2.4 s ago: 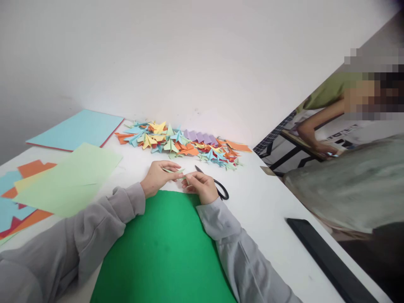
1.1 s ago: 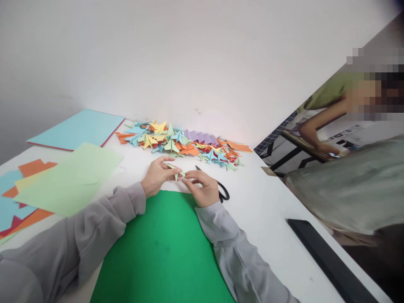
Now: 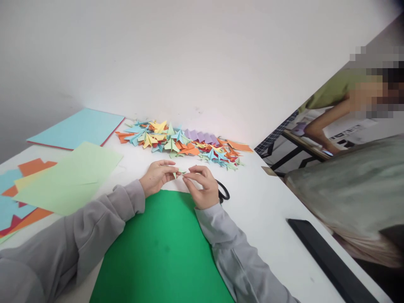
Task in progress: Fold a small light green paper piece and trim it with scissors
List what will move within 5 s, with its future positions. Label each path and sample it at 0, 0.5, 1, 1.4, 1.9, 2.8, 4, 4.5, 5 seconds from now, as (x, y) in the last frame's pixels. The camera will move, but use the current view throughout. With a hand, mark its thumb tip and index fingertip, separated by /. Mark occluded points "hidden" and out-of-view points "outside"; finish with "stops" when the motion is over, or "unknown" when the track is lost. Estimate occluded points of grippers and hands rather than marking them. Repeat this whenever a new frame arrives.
left hand: (179, 170)/(175, 163) (181, 169)/(180, 166) (183, 176)/(183, 167) (184, 174)/(182, 169) (184, 174)/(182, 170) (182, 171)/(181, 168) (184, 175)/(183, 171) (183, 172)/(181, 169) (181, 170)/(178, 165)
right hand: (187, 178)/(184, 175) (187, 176)/(185, 173) (189, 174)/(189, 171) (188, 175)/(188, 172) (188, 175)/(187, 175) (186, 176)/(189, 169) (196, 169)/(196, 166) (194, 169)/(192, 174) (190, 171)/(190, 173)

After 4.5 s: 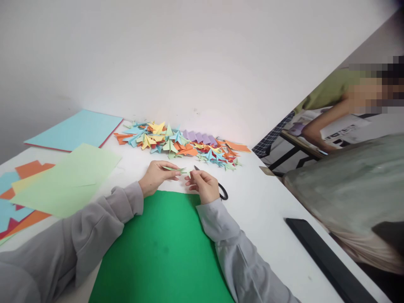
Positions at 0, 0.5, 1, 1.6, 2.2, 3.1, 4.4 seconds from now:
small light green folded paper: (181, 172) (178, 169) (187, 173) (186, 177) (182, 179) (191, 172) (185, 174)
left hand: (182, 173)/(180, 170) (180, 171)/(176, 166) (184, 176)/(181, 174) (184, 176)/(182, 173) (184, 175)/(182, 174) (185, 177)/(183, 180) (181, 177)/(183, 176)
right hand: (192, 170)/(190, 174) (189, 172)/(189, 174) (184, 177)/(187, 177) (181, 178)/(186, 183) (178, 181)/(184, 187) (184, 176)/(184, 179) (182, 180)/(183, 175)

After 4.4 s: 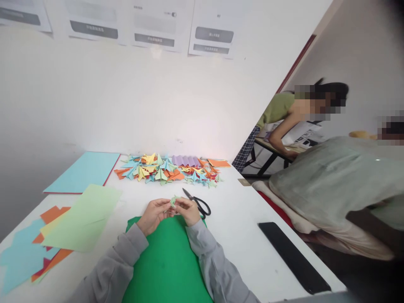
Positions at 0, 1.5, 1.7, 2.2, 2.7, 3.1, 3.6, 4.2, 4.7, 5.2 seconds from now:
small light green folded paper: (174, 201) (172, 203) (169, 203) (169, 204) (169, 204) (164, 199) stops
black-handled scissors: (197, 202) (197, 202) (197, 202) (197, 202) (197, 202) (194, 203) (191, 229) (182, 233) stops
left hand: (171, 204)/(173, 202) (171, 204)/(172, 199) (169, 202)/(171, 200) (169, 202)/(171, 202) (169, 204)/(169, 200) (166, 199)/(167, 198) stops
right hand: (173, 206)/(173, 202) (174, 207)/(171, 207) (173, 209)/(170, 207) (174, 208)/(170, 207) (174, 210)/(171, 209) (197, 208)/(197, 203) (194, 218)/(182, 219) (190, 216)/(168, 225) (187, 214)/(166, 221) (187, 215)/(166, 221)

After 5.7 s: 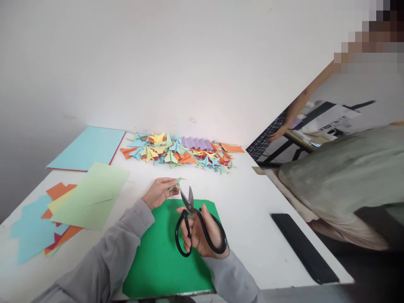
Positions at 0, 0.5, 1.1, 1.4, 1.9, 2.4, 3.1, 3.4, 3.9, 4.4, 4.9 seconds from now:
black-handled scissors: (196, 221) (197, 221) (197, 223) (197, 224) (195, 228) (195, 230) stops
left hand: (177, 182)/(179, 183) (178, 185)/(179, 183) (179, 190)/(180, 184) (179, 190)/(179, 184) (179, 190)/(180, 185) stops
right hand: (200, 202)/(178, 207) (201, 203)/(178, 208) (199, 205)/(177, 211) (197, 205)/(176, 210) (192, 210)/(175, 213) (190, 212)/(175, 218) (189, 214)/(176, 220) (189, 214)/(177, 220) (189, 215)/(177, 221) stops

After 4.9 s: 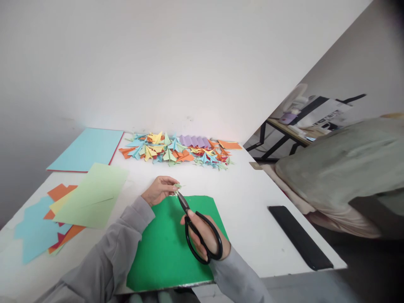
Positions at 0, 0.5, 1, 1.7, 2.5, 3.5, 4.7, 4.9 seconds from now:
black-handled scissors: (194, 225) (194, 225) (194, 227) (184, 216) (185, 214) (186, 217) (188, 220) (188, 220)
left hand: (178, 189)/(179, 184) (177, 189)/(178, 184) (175, 182)/(176, 179) (176, 181)/(177, 180) (177, 182)/(177, 180) (175, 185)/(174, 178) stops
right hand: (188, 209)/(178, 219) (188, 210)/(178, 220) (196, 217)/(182, 215) (186, 203)/(172, 206) (186, 200)/(173, 202) (184, 201)/(173, 203) (183, 208)/(174, 211) (183, 208)/(175, 215)

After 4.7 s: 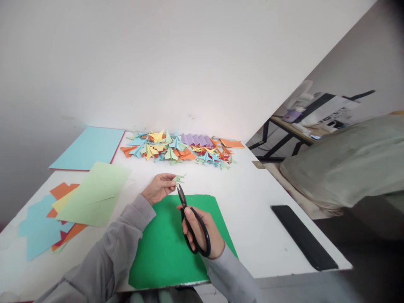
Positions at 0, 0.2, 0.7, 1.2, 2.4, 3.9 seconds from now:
small light green folded paper: (179, 179) (178, 179) (178, 179) (179, 179) (171, 172) (175, 171)
black-handled scissors: (190, 219) (190, 219) (190, 220) (189, 220) (210, 204) (224, 194)
left hand: (176, 183)/(176, 177) (176, 184)/(176, 177) (175, 184)/(175, 177) (176, 184)/(175, 176) (169, 176)/(169, 170) (176, 175)/(171, 163)
right hand: (184, 207)/(176, 209) (184, 207)/(177, 214) (184, 207)/(176, 215) (184, 207)/(176, 218) (206, 202)/(211, 197) (178, 171)/(175, 171)

